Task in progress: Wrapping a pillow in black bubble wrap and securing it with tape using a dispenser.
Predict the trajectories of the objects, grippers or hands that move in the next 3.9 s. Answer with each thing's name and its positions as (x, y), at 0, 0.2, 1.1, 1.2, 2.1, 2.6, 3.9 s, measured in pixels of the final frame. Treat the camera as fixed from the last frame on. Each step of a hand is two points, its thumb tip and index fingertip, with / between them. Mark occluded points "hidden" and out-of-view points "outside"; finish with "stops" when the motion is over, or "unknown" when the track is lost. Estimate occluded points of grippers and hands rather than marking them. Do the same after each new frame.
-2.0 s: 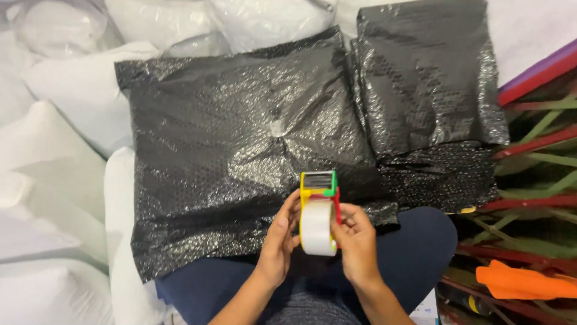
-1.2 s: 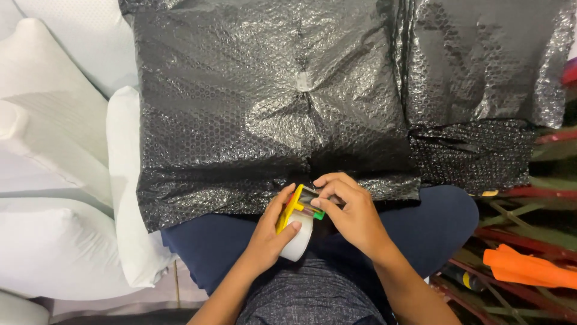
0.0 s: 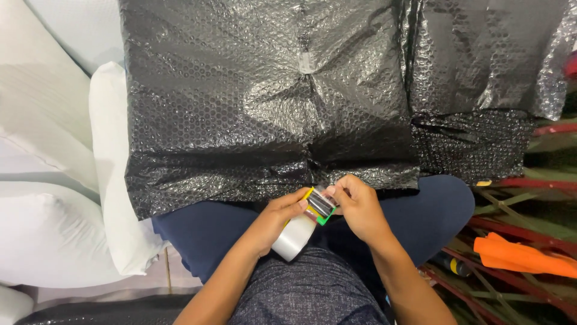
yellow tape dispenser with tape roll: (302, 223) (300, 223) (296, 230) (296, 229) (293, 229) (287, 230) (334, 181)
left hand: (310, 206)/(312, 192) (307, 206)/(312, 192) (304, 212)/(310, 205) (302, 210)/(309, 201) (303, 218)/(303, 208) (298, 220)/(302, 210) (329, 192)/(338, 152)
right hand: (331, 186)/(332, 195) (332, 189)/(334, 197) (329, 198)/(333, 204) (330, 196)/(333, 203) (314, 203)/(316, 206) (320, 200)/(312, 211) (333, 126)/(338, 129)

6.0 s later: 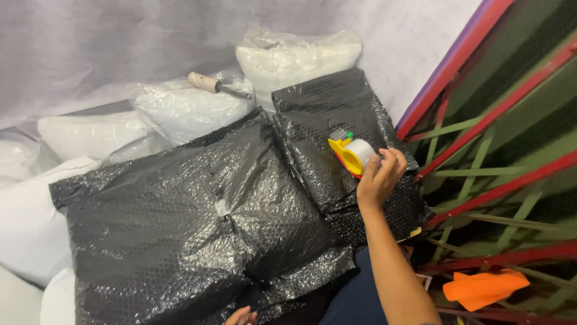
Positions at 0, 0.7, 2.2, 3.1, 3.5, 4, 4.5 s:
yellow tape dispenser with tape roll: (352, 154) (331, 162) stops
small piece of clear tape: hidden (242, 298) outside (241, 312) (244, 316) (249, 308) (246, 307)
left hand: (252, 319)/(251, 304) (242, 309)/(242, 304) (208, 308)/(204, 321) (238, 319)/(239, 305) (242, 319)/(240, 315) (247, 315)/(250, 311) (235, 314)/(243, 311)
right hand: (374, 157)/(380, 152) (241, 292)/(241, 264) outside (246, 308)/(244, 306) (246, 309)/(245, 308) (253, 304)/(252, 303) (252, 303)/(251, 302)

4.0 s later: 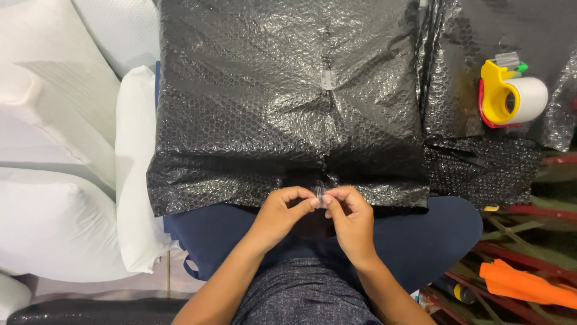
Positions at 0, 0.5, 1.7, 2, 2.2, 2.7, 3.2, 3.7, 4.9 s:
small piece of clear tape: (320, 199) (319, 196) (343, 206) (305, 198) (301, 195) (304, 193) (303, 183) (306, 172) (310, 151)
left hand: (318, 204)/(320, 201) (309, 198)/(314, 198) (291, 211)/(298, 179) (288, 195)/(298, 185) (288, 196)/(296, 187) (288, 191)/(301, 172) (294, 187)/(299, 167) (284, 192)/(298, 161) (283, 161)/(285, 157)
right hand: (324, 196)/(324, 195) (325, 195)/(323, 194) (342, 201)/(357, 191) (313, 211)/(309, 198) (311, 201)/(301, 194) (312, 198)/(307, 193) (311, 184)/(308, 183) (310, 172)/(309, 173) (315, 164)/(312, 153)

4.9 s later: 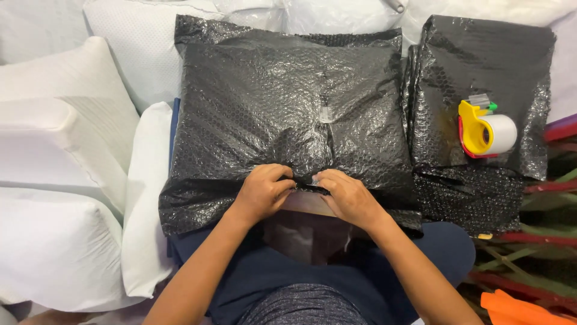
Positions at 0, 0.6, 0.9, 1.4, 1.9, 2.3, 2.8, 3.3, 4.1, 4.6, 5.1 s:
small piece of clear tape: (316, 181) hidden hidden hidden hidden hidden hidden (301, 177) (311, 169) (300, 175) (299, 173)
left hand: (290, 189)/(292, 185) (291, 184)/(292, 182) (289, 180)/(292, 177) (291, 175)/(291, 172) (291, 174)/(294, 170) stops
right hand: (319, 192)/(317, 181) (322, 185)/(321, 167) (324, 184)/(325, 163) (323, 180)/(327, 155) (324, 174)/(329, 151) (320, 175)/(319, 164) (320, 173)/(324, 145) (307, 187)/(309, 182) (318, 166)/(316, 160) (308, 177)/(306, 178) (309, 173)/(307, 170)

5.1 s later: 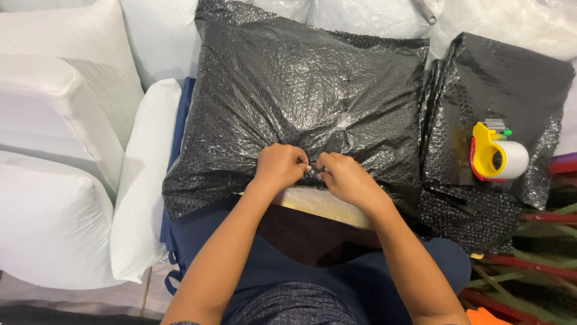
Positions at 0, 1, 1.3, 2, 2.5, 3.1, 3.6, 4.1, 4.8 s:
left hand: (302, 167)/(304, 167) (301, 166)/(304, 166) (302, 167)/(305, 165) (302, 167)/(304, 165) (303, 173)/(306, 164) (315, 168)/(296, 125) (315, 167)/(291, 124) (313, 168)/(292, 125) (319, 165)/(294, 122)
right hand: (324, 173)/(322, 170) (324, 174)/(322, 168) (324, 171)/(323, 167) (324, 168)/(322, 164) (324, 169)/(329, 159) (322, 170)/(338, 162) (333, 164)/(346, 165) (327, 167)/(341, 167) (327, 167)/(338, 167)

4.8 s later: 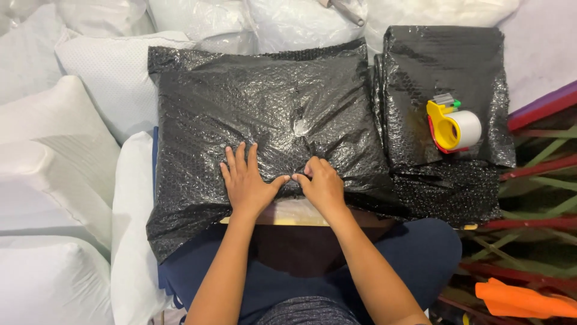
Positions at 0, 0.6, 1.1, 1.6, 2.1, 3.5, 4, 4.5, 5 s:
pillow in black bubble wrap: (267, 137) (267, 140) (275, 138) (278, 140) (283, 137) (278, 139) (278, 139) (300, 132) (301, 135)
left hand: (287, 178)/(255, 146) (287, 179)/(253, 147) (280, 186)/(249, 149) (331, 220)/(334, 186) (335, 214)/(332, 191) (375, 167)/(368, 166) (367, 166)/(362, 165) (394, 164)/(386, 160) (377, 177)/(380, 165)
right hand: (298, 179)/(308, 176) (311, 206)/(311, 186) (397, 217)/(390, 209) (402, 215)/(399, 207) (381, 170)/(382, 165) (375, 176)/(380, 168) (379, 179)/(378, 173) (446, 147)/(485, 121) (446, 157)/(486, 138)

